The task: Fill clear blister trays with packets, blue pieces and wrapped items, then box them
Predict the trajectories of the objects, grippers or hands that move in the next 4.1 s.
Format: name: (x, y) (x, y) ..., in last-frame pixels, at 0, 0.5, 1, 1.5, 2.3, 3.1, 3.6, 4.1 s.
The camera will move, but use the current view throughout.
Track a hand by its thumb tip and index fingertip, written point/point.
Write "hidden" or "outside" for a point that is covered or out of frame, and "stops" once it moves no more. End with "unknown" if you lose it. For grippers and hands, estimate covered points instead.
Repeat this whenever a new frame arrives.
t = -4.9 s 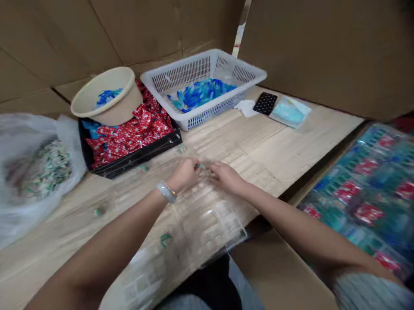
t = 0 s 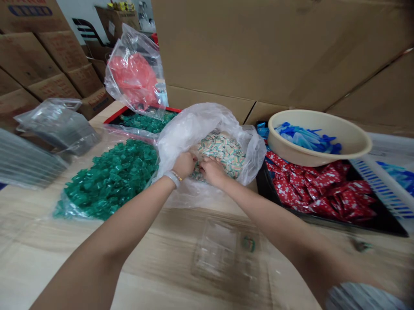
small stack of green-white wrapped items: hidden hidden hidden hidden hidden (205, 180) (197, 177) (198, 178)
left hand: (194, 161)/(197, 161) (197, 166)/(199, 166) (195, 172)/(198, 171) (191, 170)/(193, 169) (189, 182)/(193, 181) (196, 189)/(200, 184) (192, 187)/(196, 183) unknown
right hand: (200, 169)/(200, 170) (204, 163)/(205, 165) (202, 162)/(200, 163) (204, 163)/(202, 163) (205, 172)/(200, 173) (207, 182)/(205, 182) (203, 176)/(196, 179) (203, 177)/(196, 179)

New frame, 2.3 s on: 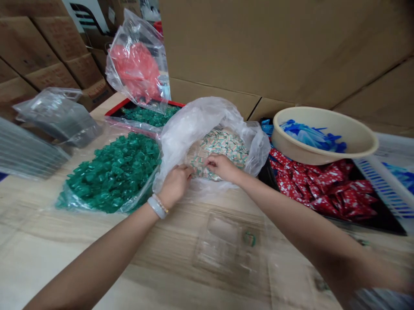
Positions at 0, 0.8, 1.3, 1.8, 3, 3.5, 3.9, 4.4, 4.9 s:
small stack of green-white wrapped items: hidden (197, 176) (192, 179) hidden (194, 187) (276, 208) (352, 227) outside outside
small stack of green-white wrapped items: hidden (208, 175) (199, 172) (200, 174) (199, 189) (251, 201) (345, 224) outside outside
left hand: (191, 177)/(195, 176) (198, 184)/(202, 179) (194, 182)/(198, 178) unknown
right hand: (208, 167)/(203, 168) (209, 177)/(207, 177) (206, 172)/(198, 174) (206, 173)/(198, 175) (204, 191)/(197, 188) (208, 185)/(207, 190) (305, 208)/(299, 205) outside outside

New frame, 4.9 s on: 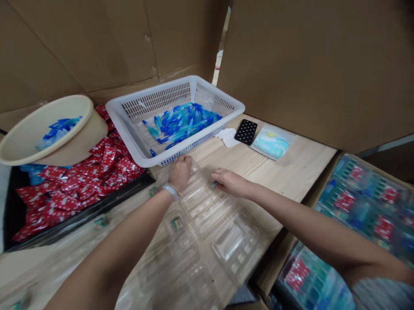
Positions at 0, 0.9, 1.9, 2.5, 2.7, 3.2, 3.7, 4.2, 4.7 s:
small stack of green-white wrapped items: (190, 161) (193, 170) hidden hidden hidden hidden hidden hidden hidden
small stack of green-white wrapped items: (213, 183) (215, 189) (176, 218) hidden hidden hidden hidden hidden hidden
left hand: (189, 163)/(192, 163) (191, 172)/(192, 164) (103, 243)/(117, 218) outside outside outside outside outside outside
right hand: (216, 185)/(212, 187) (219, 189)/(218, 192) (146, 194)/(151, 192) outside outside outside/(7, 252) outside/(2, 251) outside (6, 248)/(3, 251)

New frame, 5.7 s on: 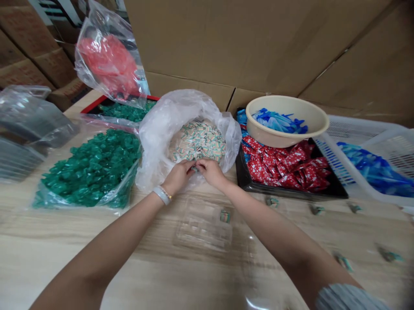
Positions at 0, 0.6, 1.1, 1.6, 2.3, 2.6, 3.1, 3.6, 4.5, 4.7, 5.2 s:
left hand: (195, 171)/(199, 165) (186, 176)/(190, 174) (184, 170)/(188, 168) (192, 167)/(198, 167) (193, 172)/(198, 172) (195, 172)/(199, 170) (199, 177)/(203, 175) (193, 175)/(197, 173) stops
right hand: (197, 166)/(194, 169) (187, 173)/(187, 175) (210, 164)/(206, 165) (205, 162)/(201, 164) (204, 164)/(201, 166) (207, 160)/(205, 162) (202, 163)/(202, 164) (203, 160)/(198, 161) (203, 165)/(198, 165) (205, 166)/(201, 166) (203, 170)/(199, 169)

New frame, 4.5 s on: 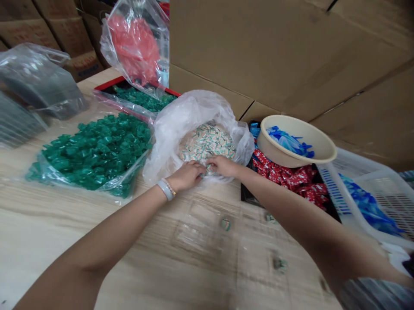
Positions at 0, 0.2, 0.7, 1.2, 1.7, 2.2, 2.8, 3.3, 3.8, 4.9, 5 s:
small stack of green-white wrapped items: hidden hidden (204, 175) (205, 177) (195, 171) (199, 174) (198, 170) (189, 157) hidden outside outside
small stack of green-white wrapped items: hidden hidden (210, 169) (212, 170) (210, 170) (210, 162) (207, 165) (265, 191) (401, 251) outside outside
left hand: (201, 177)/(206, 176) (201, 178)/(205, 177) (203, 179)/(208, 177) (205, 180)/(209, 179) (196, 171)/(200, 172) (198, 178)/(204, 179) (199, 174)/(203, 174) (195, 162)/(196, 160) unknown

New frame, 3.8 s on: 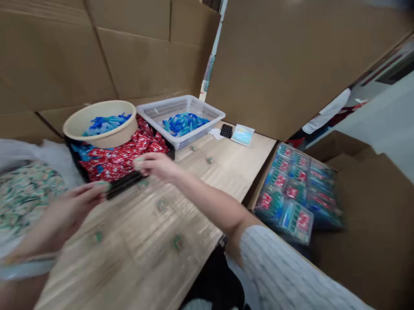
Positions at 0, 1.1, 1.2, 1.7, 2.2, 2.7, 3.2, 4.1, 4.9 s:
small stack of green-white wrapped items: (138, 163) (240, 171) (239, 172) (239, 173) (240, 172) (241, 172) (242, 173) (240, 170) (237, 168)
right hand: (136, 164)/(136, 162) (243, 172)/(239, 175) (243, 173)/(240, 176) (243, 172)/(238, 174) (242, 172)/(240, 173) (243, 173)/(240, 173) (246, 174)/(244, 174) (242, 171)/(241, 172) (239, 170)/(238, 171)

